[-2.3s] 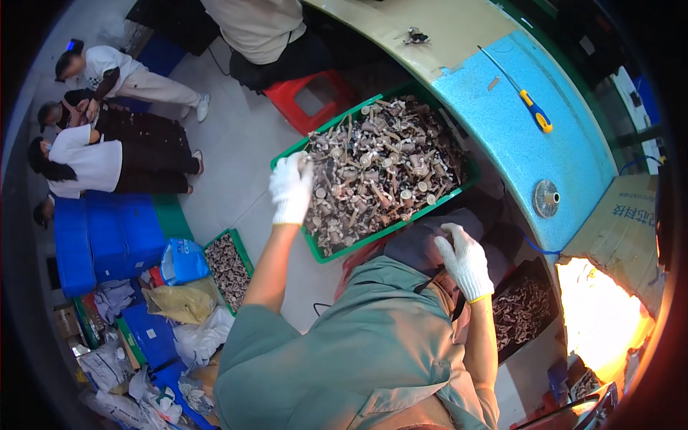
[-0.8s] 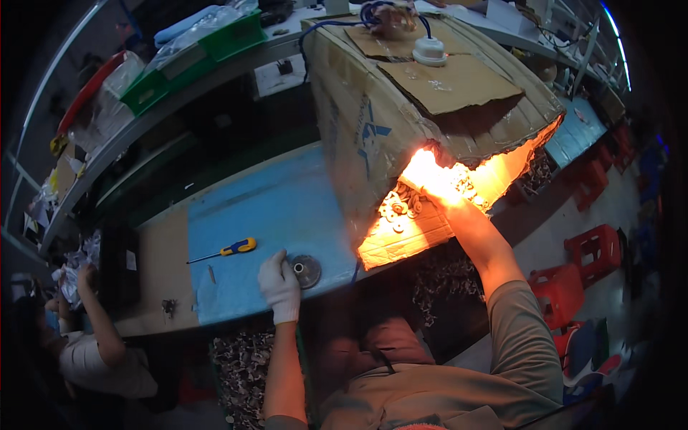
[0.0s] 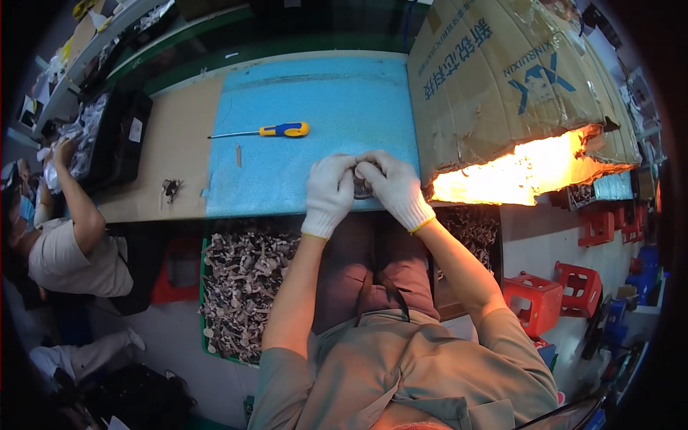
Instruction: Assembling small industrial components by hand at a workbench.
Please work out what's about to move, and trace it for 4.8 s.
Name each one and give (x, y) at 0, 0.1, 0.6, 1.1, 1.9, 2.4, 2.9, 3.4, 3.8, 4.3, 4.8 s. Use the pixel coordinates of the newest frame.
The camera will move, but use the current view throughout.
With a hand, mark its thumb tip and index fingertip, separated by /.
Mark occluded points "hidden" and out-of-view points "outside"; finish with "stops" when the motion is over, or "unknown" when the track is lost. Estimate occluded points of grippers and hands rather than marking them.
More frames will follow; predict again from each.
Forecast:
small round plastic base: (358, 172) (359, 174) (353, 172) (341, 169) (344, 169) (362, 172) hidden hidden hidden hidden hidden
small dark plastic figurine: hidden hidden hidden hidden (472, 270) (381, 147) (379, 141) (378, 135) (377, 130) (311, 314) hidden
left hand: (347, 169)/(355, 159) (346, 169)/(354, 158) (355, 176)/(352, 158) (340, 170)/(333, 151) (349, 170)/(347, 159) (370, 178)/(364, 160) (363, 161)/(346, 137) (375, 149)/(353, 130) (332, 157)/(333, 146) (319, 327)/(304, 318) (268, 345)/(261, 342)
right hand: (362, 165)/(363, 160) (362, 165)/(364, 160) (420, 245)/(419, 239) (449, 272)/(452, 268) (472, 274)/(459, 266) (367, 149)/(383, 137) (370, 168)/(371, 149) (357, 176)/(357, 155) (369, 155)/(369, 139) (313, 302)/(313, 295) (336, 288)/(333, 281)

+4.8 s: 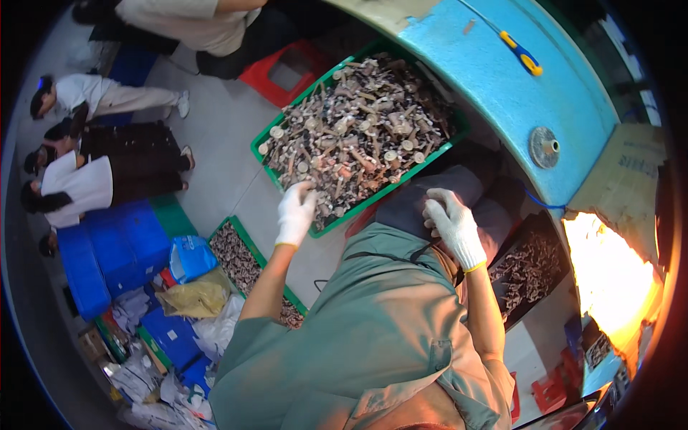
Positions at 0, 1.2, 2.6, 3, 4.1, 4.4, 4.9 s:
small round plastic base: hidden hidden (524, 125) (522, 124) (538, 142) (540, 145) hidden
small dark plastic figurine: hidden hidden hidden hidden hidden (540, 227) (560, 143)
left hand: (314, 193)/(309, 185) (521, 110)/(528, 105) (529, 121)/(530, 109) (529, 116)/(528, 107) (537, 155)/(547, 136) (541, 156)/(548, 141) (544, 155)/(549, 137)
right hand: (431, 201)/(430, 194) (612, 207)/(615, 207) (498, 253)/(499, 249) (487, 310)/(493, 309) (475, 287)/(482, 294) (541, 234)/(539, 228) (549, 140)/(562, 144)

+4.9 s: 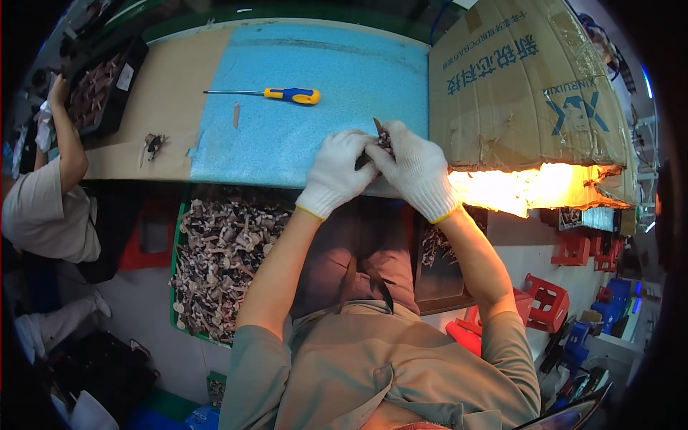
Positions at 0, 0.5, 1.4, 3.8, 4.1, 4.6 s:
left hand: (379, 162)/(373, 141) (371, 135)/(350, 112) (358, 141)/(368, 141) (332, 135)/(338, 125) (337, 139)/(346, 127) (344, 150)/(360, 132)
right hand: (371, 148)/(388, 135) (376, 163)/(383, 149) (385, 130)/(389, 132) (488, 131)/(490, 131) (485, 163)/(480, 162) (369, 150)/(364, 146)

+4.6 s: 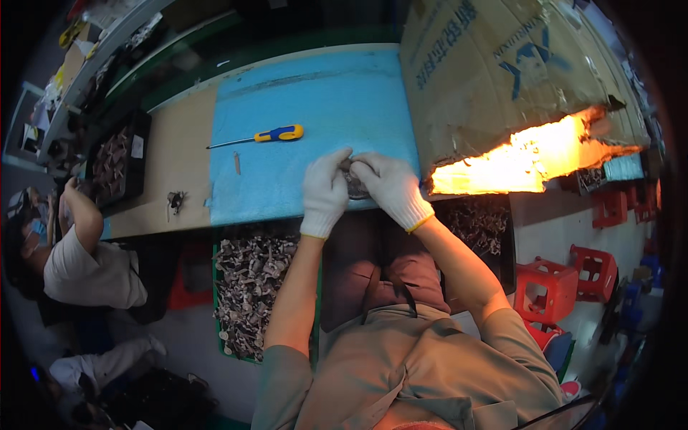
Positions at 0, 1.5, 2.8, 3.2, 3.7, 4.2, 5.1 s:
small dark plastic figurine: hidden hidden (381, 219) (388, 168) (351, 162) hidden hidden
left hand: (335, 170)/(344, 150) (334, 175)/(333, 160) (377, 234)/(371, 212) (360, 197)/(347, 184) (356, 167)/(348, 148) (350, 145)/(345, 136) (285, 267)/(285, 258)
right hand: (354, 165)/(353, 162) (473, 259)/(479, 258) (384, 230)/(389, 205) (370, 177)/(379, 164) (362, 169)/(370, 153) (363, 160)/(367, 145) (435, 243)/(434, 236)

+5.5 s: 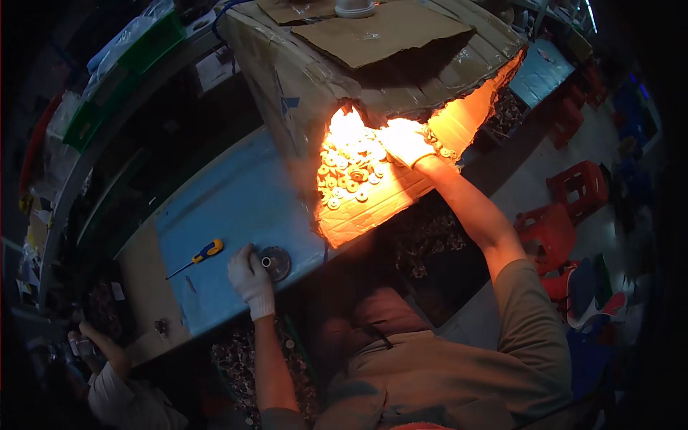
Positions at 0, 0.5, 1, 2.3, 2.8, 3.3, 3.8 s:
small round plastic base: hidden hidden hidden (251, 264) (262, 257) (274, 251) hidden
small dark plastic figurine: hidden hidden hidden hidden (432, 256) (311, 240) (273, 258)
left hand: (253, 254)/(250, 247) (258, 255)/(254, 247) (257, 256)/(256, 246) (257, 262)/(246, 252) (268, 270)/(258, 259) (279, 254)/(265, 243) (281, 260)/(267, 248)
right hand: (378, 138)/(384, 135) (375, 136)/(379, 128) (337, 264)/(332, 257) (421, 243)/(423, 240) (425, 249)/(421, 249) (299, 251)/(300, 231) (270, 256)/(273, 240)

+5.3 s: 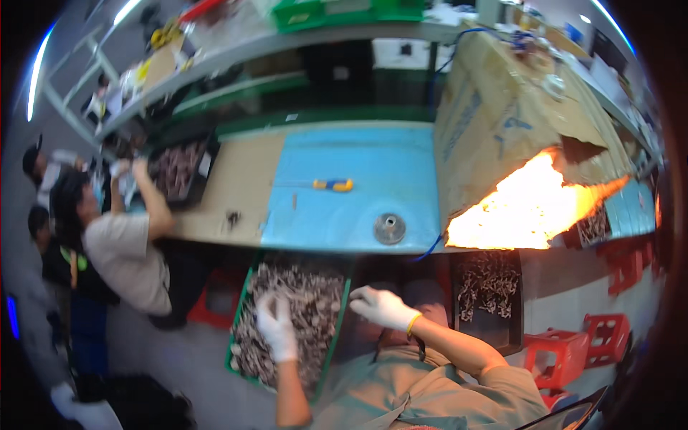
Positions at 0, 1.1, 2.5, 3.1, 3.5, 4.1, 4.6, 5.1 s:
small round plastic base: hidden hidden hidden hidden (381, 210) (417, 216) (405, 215) (404, 218)
small dark plastic figurine: hidden hidden hidden hidden hidden hidden (470, 308) (452, 214)
left hand: (292, 291)/(285, 286) (244, 287)/(240, 291) (386, 221)/(386, 208) (399, 231)/(396, 208) (391, 212)/(382, 200) (414, 219)/(411, 211) stops
right hand: (361, 296)/(362, 290) (478, 265)/(474, 260) (509, 219)/(507, 215) (400, 217)/(400, 215) (419, 271)/(419, 263) (493, 310)/(506, 308) (481, 287)/(468, 276) (445, 204)/(453, 192)

